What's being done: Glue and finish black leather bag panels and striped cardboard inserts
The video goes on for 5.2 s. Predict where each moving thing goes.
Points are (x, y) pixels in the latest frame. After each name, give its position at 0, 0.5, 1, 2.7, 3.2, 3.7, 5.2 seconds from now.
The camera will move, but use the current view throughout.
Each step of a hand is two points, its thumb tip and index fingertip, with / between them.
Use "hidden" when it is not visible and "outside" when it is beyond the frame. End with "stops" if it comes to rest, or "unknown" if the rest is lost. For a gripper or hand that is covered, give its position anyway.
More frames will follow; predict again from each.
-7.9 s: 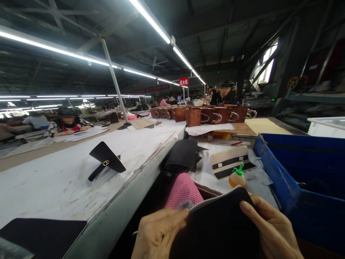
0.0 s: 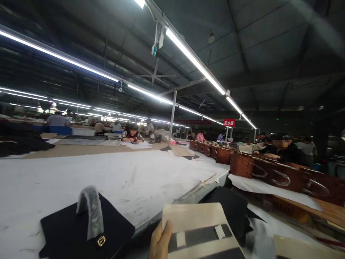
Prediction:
black buckled flap with striped cardboard backing: (199, 234) outside outside outside outside outside outside
black leather lining sheet: (248, 243) outside outside outside outside outside outside
left hand: (170, 217)/(170, 219) (182, 230)/(181, 228) unknown
right hand: (233, 238)/(224, 221) outside outside outside outside outside outside

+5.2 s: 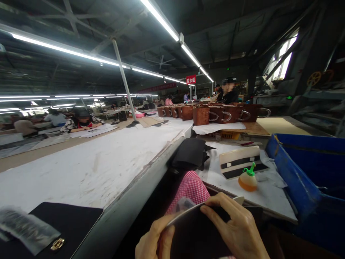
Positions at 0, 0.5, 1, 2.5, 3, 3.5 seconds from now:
black buckled flap with striped cardboard backing: (189, 208) (192, 213) (185, 206) (206, 198) (214, 205) (222, 204)
black leather lining sheet: (198, 234) (205, 233) (190, 225) (217, 222) (226, 232) (236, 234)
right hand: (204, 203)/(206, 208) (207, 198)/(201, 194) (195, 199)/(190, 204) (249, 208)/(245, 195) (248, 197)/(250, 207) (264, 206)/(264, 213)

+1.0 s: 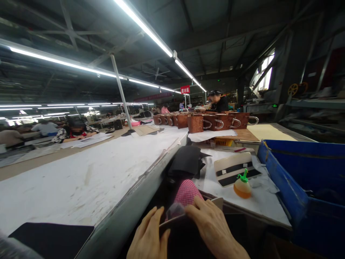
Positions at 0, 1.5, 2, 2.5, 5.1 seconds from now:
black buckled flap with striped cardboard backing: (181, 217) (201, 207) (208, 214) (215, 212) (223, 242)
black leather lining sheet: (186, 237) (212, 232) (220, 241) (230, 242) (243, 257)
right hand: (190, 209)/(186, 214) (242, 215)/(238, 202) (239, 204)/(243, 214) (254, 211)/(255, 219) (246, 239)/(245, 229)

